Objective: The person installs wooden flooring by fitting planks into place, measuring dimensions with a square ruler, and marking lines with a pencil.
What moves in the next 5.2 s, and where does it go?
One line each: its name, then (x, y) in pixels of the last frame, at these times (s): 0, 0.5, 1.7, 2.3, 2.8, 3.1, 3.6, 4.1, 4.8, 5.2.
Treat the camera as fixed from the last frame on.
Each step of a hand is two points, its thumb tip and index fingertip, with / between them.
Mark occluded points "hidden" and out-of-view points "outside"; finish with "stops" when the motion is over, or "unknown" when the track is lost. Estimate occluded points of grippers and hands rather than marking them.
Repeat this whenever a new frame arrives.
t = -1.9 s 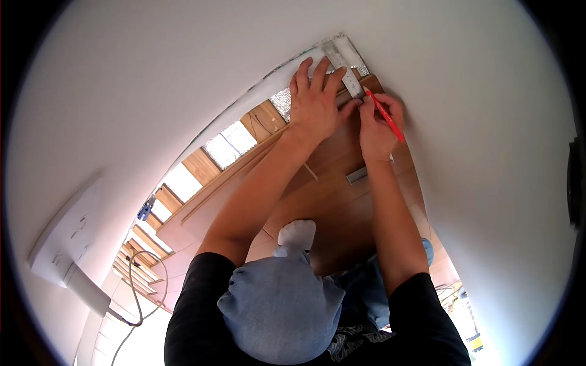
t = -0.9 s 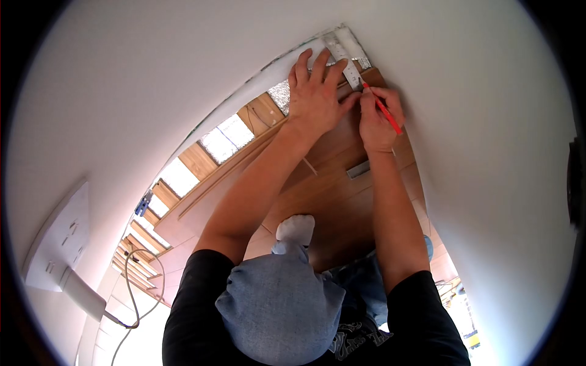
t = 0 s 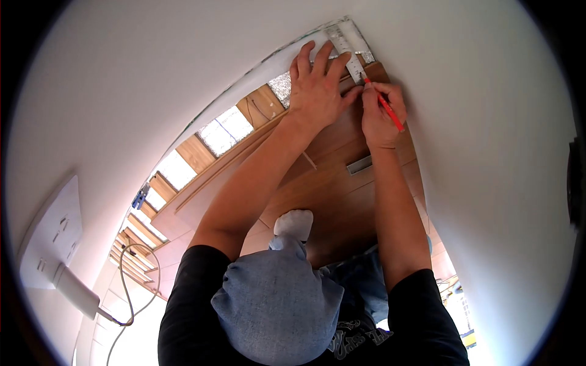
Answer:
steel square ruler: (357, 73) (360, 79) (359, 86) (314, 196) (317, 194) (317, 194) (369, 96) (366, 86) (369, 94) (308, 186)
red pencil: (385, 105) (386, 125) (372, 118) (330, 210) (329, 209) (330, 209) (376, 131) (374, 114) (375, 125) (325, 205)
left hand: (353, 88)/(348, 55) (357, 90)/(347, 56) (350, 87)/(337, 53) (295, 196)/(288, 179) (306, 191)/(293, 168) (306, 192)/(295, 169) (300, 183)/(295, 157) (331, 89)/(323, 64) (321, 88)/(316, 63) (288, 193)/(290, 182)
right hand: (368, 84)/(372, 85) (373, 106)/(374, 94) (367, 120)/(377, 98) (324, 213)/(328, 194) (320, 208)/(327, 193) (322, 206)/(327, 193) (371, 125)/(376, 109) (371, 113)/(372, 96) (369, 119)/(372, 102) (319, 201)/(321, 187)

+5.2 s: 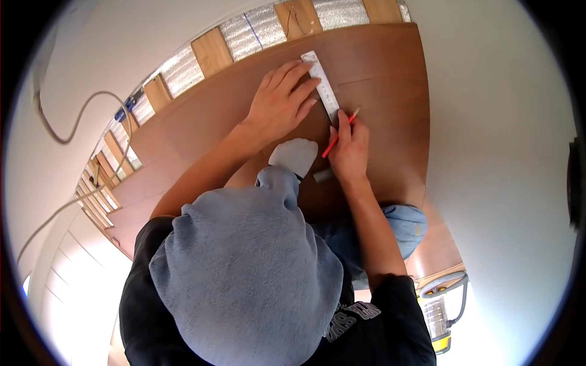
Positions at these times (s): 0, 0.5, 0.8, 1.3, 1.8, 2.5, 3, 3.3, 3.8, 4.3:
steel square ruler: (331, 102) (332, 105) (331, 104) (333, 103) (333, 103) (333, 103) (333, 104) (332, 103) (335, 116) (332, 114)
red pencil: (340, 134) (340, 132) (340, 132) (341, 131) (342, 131) (343, 130) (343, 131) (343, 131) (353, 47) (347, 41)
left hand: (310, 101)/(319, 85) (327, 106)/(320, 74) (328, 107)/(321, 74) unknown
right hand: (333, 129)/(341, 112) (330, 128)/(341, 111) (331, 127)/(341, 110) (332, 127)/(342, 110) (333, 127)/(342, 110) (334, 126)/(342, 109) (333, 126)/(342, 109) (333, 127)/(342, 109) (334, 42)/(333, 48) (327, 40)/(328, 45)

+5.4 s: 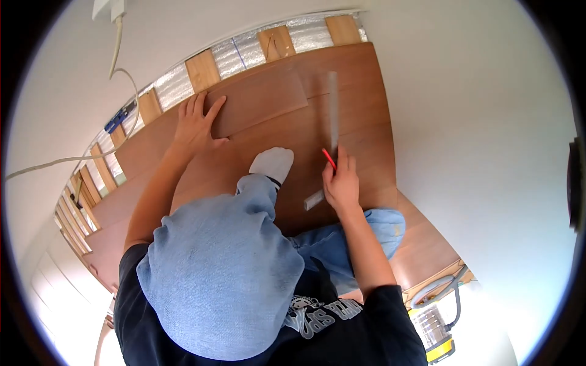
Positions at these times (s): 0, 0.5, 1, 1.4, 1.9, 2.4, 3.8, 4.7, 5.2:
steel square ruler: (334, 133) (373, 151) (324, 130) (322, 131) (304, 129) (226, 108) (212, 99) stops
red pencil: (330, 159) (355, 189) (321, 160) (319, 158) (299, 164) (227, 131) (213, 123) stops
short brown plank offcut: (256, 102) (333, 86) (292, 99) (297, 98) (295, 140) (287, 134) stops
left hand: (225, 140)/(220, 95) (311, 116)/(316, 77) (213, 175)/(208, 156) (254, 135)/(246, 97) (266, 158)/(260, 130) (178, 83)/(181, 60) (211, 97)/(193, 67) stops
right hand: (329, 164)/(340, 145) (347, 187)/(363, 168) (313, 162)/(322, 142) (310, 163)/(322, 143) (296, 166)/(306, 145) (226, 138)/(236, 116) (215, 131)/(221, 108) stops

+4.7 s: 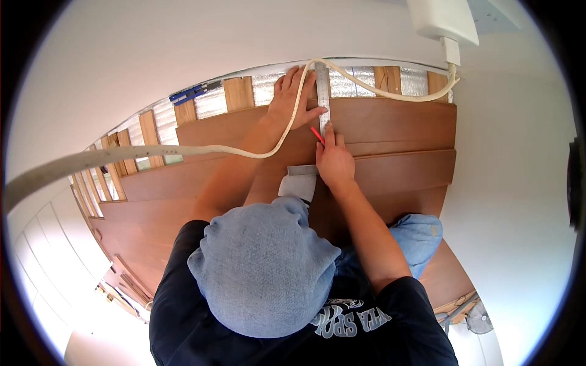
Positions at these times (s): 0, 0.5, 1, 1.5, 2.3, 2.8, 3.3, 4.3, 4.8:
steel square ruler: (324, 112) (325, 111) (325, 111) (333, 116) (354, 197) (328, 194) (328, 193) (328, 187) (328, 187)
red pencil: (318, 135) (319, 134) (319, 135) (326, 141) (348, 218) (320, 215) (319, 211) stops
left hand: (324, 110)/(315, 74) (322, 110)/(312, 73) (324, 110)/(313, 73) (321, 105)/(309, 72) (335, 162)/(337, 142) (329, 159)/(318, 155) (330, 160)/(320, 154) (333, 155)/(322, 148) (333, 155)/(322, 147)
right hand: (319, 146)/(330, 125) (319, 145)/(330, 125) (320, 146)/(330, 125) (329, 151)/(342, 128) (349, 223)/(361, 204) (321, 224)/(337, 200) (319, 221)/(336, 197) (319, 217)/(335, 192) (319, 216)/(335, 192)

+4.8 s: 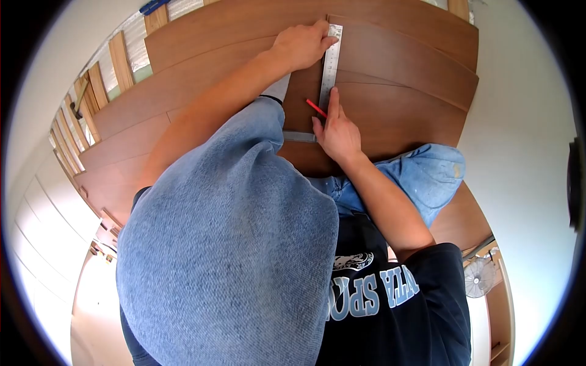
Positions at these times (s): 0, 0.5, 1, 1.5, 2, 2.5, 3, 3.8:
steel square ruler: (329, 81) (326, 85) (326, 86) (326, 87) (324, 85) (321, 88) (310, 69) (157, 204)
red pencil: (317, 108) (367, 83) (370, 22) (370, 26) (366, 27) (415, 71) (422, 48) (285, 23)
short brown plank offcut: (403, 59) (403, 59) (403, 59) (403, 59) (403, 59) (403, 59) (398, 56) (283, 74)
left hand: (335, 39)/(321, 34) (335, 38)/(318, 37) (335, 39)/(320, 36) (333, 38)/(320, 35) (334, 38)/(320, 38) (326, 45)/(313, 48) (287, 38)/(290, 40) (163, 204)/(166, 200)
right hand: (316, 120)/(337, 90) (357, 84)/(357, 84) (356, 16)/(351, 17) (354, 21)/(352, 22) (352, 23)/(352, 22) (401, 56)/(400, 49) (405, 87)/(416, 38) (296, 92)/(284, 29)

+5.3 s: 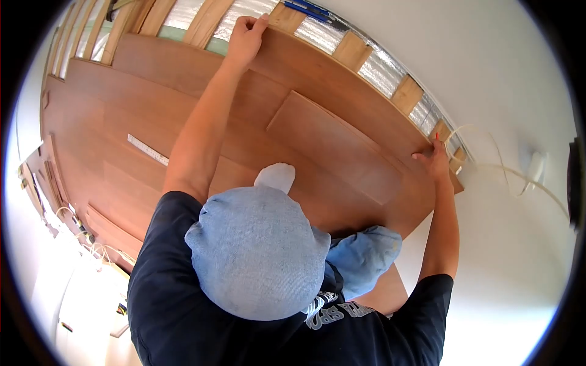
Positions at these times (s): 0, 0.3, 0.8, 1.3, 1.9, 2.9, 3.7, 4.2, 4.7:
red pencil: (437, 138) (429, 172) (373, 195) (423, 244) hidden hidden hidden hidden hidden
long wooden floor plank: (357, 96) (336, 98) (313, 145) (316, 142) (310, 142) (325, 156) (323, 155) (321, 155) (314, 148)
left hand: (265, 17)/(261, 25) (194, 19)/(195, 12) (182, 100)/(182, 81) (198, 85)/(195, 74) (197, 82)/(195, 72) (193, 82)/(192, 72) (193, 82)/(192, 72) (190, 84)/(189, 75) (195, 82)/(196, 71)
right hand: (418, 157)/(432, 138) (417, 182)/(419, 169) (359, 199)/(369, 184) (418, 230)/(422, 235) (413, 220)/(408, 222) stops

